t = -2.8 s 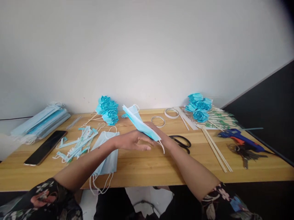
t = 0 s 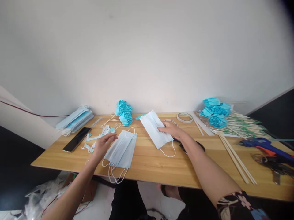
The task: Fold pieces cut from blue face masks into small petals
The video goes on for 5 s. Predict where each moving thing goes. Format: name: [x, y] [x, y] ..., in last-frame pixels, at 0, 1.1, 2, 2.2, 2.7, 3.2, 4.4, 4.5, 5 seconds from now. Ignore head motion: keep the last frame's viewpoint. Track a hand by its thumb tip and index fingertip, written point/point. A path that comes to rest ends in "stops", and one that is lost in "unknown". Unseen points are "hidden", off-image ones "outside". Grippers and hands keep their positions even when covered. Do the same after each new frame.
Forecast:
light blue face mask with white inner side: [155, 130] [157, 125] [154, 136] [158, 139] [151, 132] [150, 135] [152, 134] [150, 133] [155, 124]
left hand: [114, 137]/[117, 135] [149, 118]/[155, 119] [151, 123]/[153, 126] [154, 128]/[154, 132] [147, 119]/[150, 121] [148, 121]/[152, 124] [146, 119]/[149, 123] [145, 118]/[148, 122] [148, 121]/[152, 125]
right hand: [158, 130]/[157, 128] [158, 120]/[159, 125] [157, 121]/[158, 116] [159, 119]/[159, 118] [155, 123]/[151, 125] [156, 120]/[151, 124] unknown

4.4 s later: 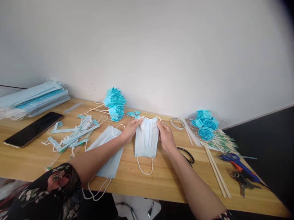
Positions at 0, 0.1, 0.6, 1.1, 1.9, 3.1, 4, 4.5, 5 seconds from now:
light blue face mask with white inner side: [147, 138] [145, 136] [152, 126] [151, 126] [149, 120] [150, 121] [151, 123] [148, 127] [149, 131]
left hand: [143, 119]/[145, 124] [142, 118]/[144, 122] [146, 122]/[147, 126] [144, 120]/[144, 125] [147, 124]/[147, 119] [149, 127]/[147, 122] [148, 132]/[149, 124] [144, 121]/[145, 117] [144, 121]/[144, 115]

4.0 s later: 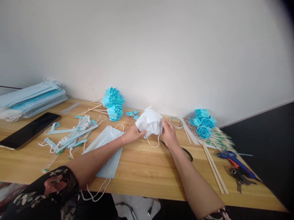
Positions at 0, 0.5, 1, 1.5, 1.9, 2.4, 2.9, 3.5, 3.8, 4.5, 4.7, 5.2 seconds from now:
light blue face mask with white inner side: [150, 122] [148, 127] [148, 130] [146, 133] [147, 135] [147, 135] [154, 127] [154, 124] [151, 136] [142, 138] [143, 135] [145, 135]
left hand: [147, 132]/[148, 124] [143, 120]/[144, 116] [143, 120]/[143, 114] [145, 122]/[145, 123] [148, 128]/[146, 122] [148, 129]/[147, 127] [145, 127]/[143, 131] [148, 125]/[144, 124] [149, 127]/[151, 131] [144, 121]/[145, 123] [141, 118]/[142, 120] [142, 119]/[142, 126]
right hand: [162, 120]/[158, 120] [155, 125]/[152, 125] [159, 121]/[158, 126] [154, 127]/[152, 119] [155, 124]/[155, 129] [153, 126]/[152, 122] [166, 118]/[165, 119] [168, 117]/[167, 118] [159, 120]/[159, 124] [159, 121]/[154, 116] [158, 120]/[152, 122] [156, 122]/[157, 130]

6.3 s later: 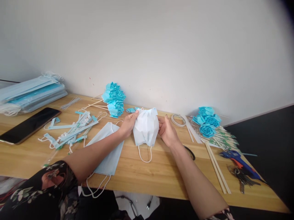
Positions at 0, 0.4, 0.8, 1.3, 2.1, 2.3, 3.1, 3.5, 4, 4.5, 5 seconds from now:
light blue face mask with white inner side: [146, 127] [150, 122] [153, 122] [153, 122] [152, 121] [153, 121] [146, 123] [148, 130] [148, 132] [149, 132] [151, 134]
left hand: [140, 111]/[142, 118] [139, 110]/[147, 112] [147, 119]/[148, 124] [144, 115]/[149, 116] [151, 128]/[151, 119] [152, 130]/[152, 119] [145, 119]/[146, 114] [150, 128]/[151, 123] [145, 118]/[147, 120] [145, 118]/[147, 122] [147, 122]/[149, 122]
right hand: [164, 115]/[153, 120] [162, 117]/[159, 124] [168, 116]/[164, 122] [171, 114]/[162, 118] [166, 115]/[164, 123] [166, 115]/[166, 123] [164, 117]/[154, 122] [164, 117]/[157, 123] [159, 119]/[162, 128] [160, 118]/[164, 128] [160, 119]/[162, 127]

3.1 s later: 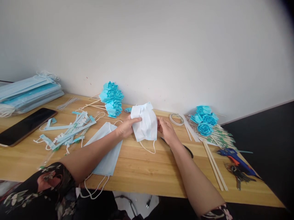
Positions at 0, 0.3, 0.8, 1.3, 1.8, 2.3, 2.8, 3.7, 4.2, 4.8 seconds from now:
light blue face mask with white inner side: [145, 122] [147, 130] [147, 132] [148, 131] [149, 133] [146, 131] [147, 131] [146, 123] [149, 122] [146, 119]
left hand: [143, 118]/[144, 113] [148, 128]/[149, 123] [144, 117]/[145, 120] [144, 117]/[145, 121] [146, 121]/[147, 122] [144, 117]/[145, 117] [146, 121]/[145, 122] [138, 113]/[142, 116] [142, 115]/[145, 117] [136, 110]/[141, 110]
right hand: [162, 116]/[152, 121] [162, 116]/[155, 122] [157, 119]/[161, 127] [158, 118]/[162, 127] [158, 118]/[160, 127] [161, 117]/[159, 127] [158, 118]/[159, 126] [155, 119]/[158, 127] [164, 116]/[162, 125] [161, 116]/[154, 123]

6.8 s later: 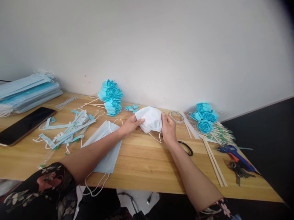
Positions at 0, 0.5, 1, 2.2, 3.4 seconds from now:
light blue face mask with white inner side: [149, 119] [150, 118] [148, 122] [150, 127] [150, 120]
left hand: [147, 119]/[147, 115] [147, 120]/[148, 111] [140, 112]/[145, 112] [148, 120]/[147, 121] [145, 117]/[143, 117]
right hand: [164, 113]/[162, 122] [166, 112]/[161, 119] [158, 115]/[156, 121] [155, 118]/[157, 122] [164, 113]/[165, 123]

